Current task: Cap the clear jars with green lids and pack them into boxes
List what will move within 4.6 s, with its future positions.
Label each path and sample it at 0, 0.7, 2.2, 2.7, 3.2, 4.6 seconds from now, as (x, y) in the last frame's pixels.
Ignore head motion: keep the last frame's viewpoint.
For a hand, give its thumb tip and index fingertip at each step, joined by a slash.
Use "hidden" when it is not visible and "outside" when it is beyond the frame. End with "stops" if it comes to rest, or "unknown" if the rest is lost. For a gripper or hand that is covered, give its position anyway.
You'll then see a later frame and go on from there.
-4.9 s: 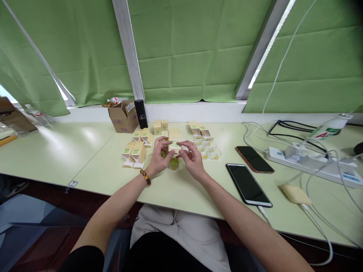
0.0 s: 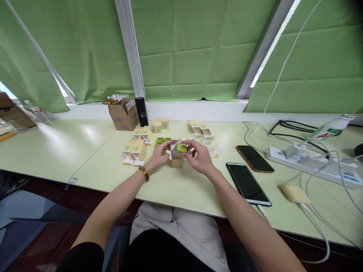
clear jar capped with green lid: (181, 149) (177, 155) hidden hidden hidden hidden
left hand: (169, 155)/(176, 142) (168, 156)/(176, 142) (172, 153)/(174, 145) (172, 153)/(172, 146) (170, 154)/(174, 152) (171, 160)/(170, 162)
right hand: (183, 154)/(182, 146) (179, 154)/(178, 156) (182, 151)/(184, 144) (177, 154)/(180, 147) (182, 156)/(179, 154) (182, 163)/(182, 164)

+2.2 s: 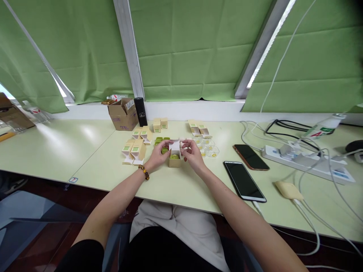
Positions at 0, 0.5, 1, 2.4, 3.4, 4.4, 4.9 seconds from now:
small cream cardboard box: (175, 156) (175, 156) (175, 159) (174, 159) (174, 158) (174, 150) (169, 136)
left hand: (171, 152)/(173, 144) (171, 152)/(171, 145) (169, 153)/(173, 152) (171, 159)/(169, 161) (168, 149)/(165, 155) (174, 152)/(180, 140) (167, 129)/(171, 121)
right hand: (181, 150)/(183, 143) (176, 153)/(179, 146) (181, 155)/(178, 153) (181, 162)/(181, 163) (185, 157)/(181, 150) (183, 162)/(183, 162) (180, 162)/(182, 162)

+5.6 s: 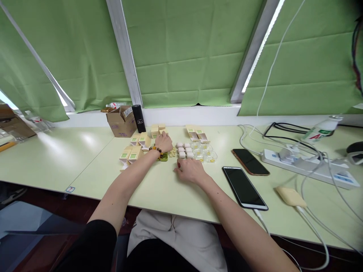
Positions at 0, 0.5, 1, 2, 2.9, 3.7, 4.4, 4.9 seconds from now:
green square lid: (163, 157) (163, 157) (163, 157) (164, 158) (173, 156) (170, 155) (162, 148) (165, 142)
left hand: (170, 143)/(168, 138) (170, 140)/(167, 135) (168, 138)/(167, 135) (162, 160)/(162, 165) (169, 158)/(171, 156) (171, 160)/(172, 149) (159, 143)/(160, 146) (162, 140)/(163, 136)
right hand: (177, 169)/(180, 167) (177, 169)/(179, 167) (177, 169)/(179, 167) (176, 166)/(179, 167) (173, 161)/(174, 150) (176, 157)/(175, 148) (181, 163)/(173, 162) (176, 158)/(171, 157)

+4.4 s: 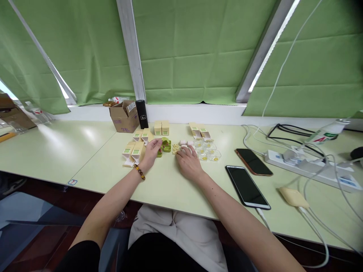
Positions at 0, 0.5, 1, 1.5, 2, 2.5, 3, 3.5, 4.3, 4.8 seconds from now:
green square lid: (166, 144) (170, 138) (176, 149) (178, 152) (179, 153) (179, 153) (178, 152) (176, 148) (178, 153) (179, 153)
small yellow plastic loop: hidden (177, 155) (182, 149) (180, 151) (180, 152) (179, 150) (178, 148) (177, 146) hidden hidden
left hand: (163, 139)/(164, 142) (167, 136)/(168, 132) (174, 147)/(177, 144) (177, 150)/(180, 146) (178, 151)/(180, 147) (178, 153)/(181, 149) (178, 151)/(180, 149) (174, 146)/(175, 143) (177, 151)/(179, 149) (178, 152)/(180, 149)
right hand: (183, 161)/(176, 159) (180, 155)/(175, 154) (183, 150)/(182, 148) (183, 152)/(179, 151) (182, 152)/(179, 154) (183, 152)/(179, 154) (181, 153)/(179, 153) (183, 152)/(180, 149) (181, 153)/(178, 153) (182, 152)/(178, 153)

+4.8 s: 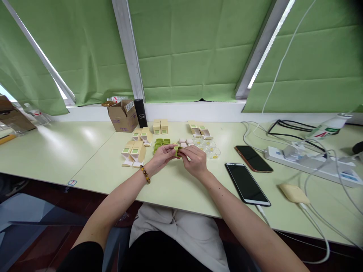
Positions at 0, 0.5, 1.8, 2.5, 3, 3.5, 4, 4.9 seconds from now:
left hand: (176, 151)/(178, 148) (177, 150)/(178, 147) (174, 147)/(172, 150) (171, 144)/(169, 141) (177, 153)/(174, 141) (177, 153)/(176, 141) (175, 151)/(174, 140) (172, 149)/(177, 144)
right hand: (180, 151)/(177, 152) (181, 151)/(177, 151) (178, 152)/(179, 144) (179, 152)/(180, 142) (180, 153)/(178, 142) (179, 154)/(173, 149) (177, 154)/(176, 146) (178, 153)/(173, 153)

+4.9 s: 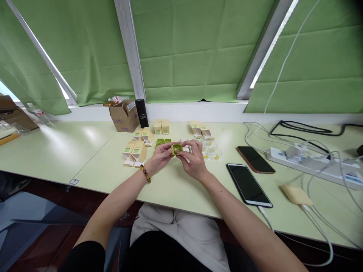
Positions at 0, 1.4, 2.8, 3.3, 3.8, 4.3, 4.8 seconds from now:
green square lid: (177, 150) (169, 142) (176, 147) stops
white plastic lid insert: hidden (189, 143) (182, 148) (182, 150) (182, 150) (183, 150) (180, 149)
left hand: (174, 150)/(178, 144) (166, 142)/(167, 136) (176, 148)/(175, 142) (178, 150)/(176, 143) (181, 153)/(177, 143) (181, 154)/(177, 141) (177, 150)/(181, 145)
right hand: (179, 154)/(175, 153) (190, 145)/(190, 141) (179, 147)/(179, 144) (181, 146)/(178, 147) (182, 146)/(179, 148) (181, 147)/(185, 146) (179, 152)/(178, 145)

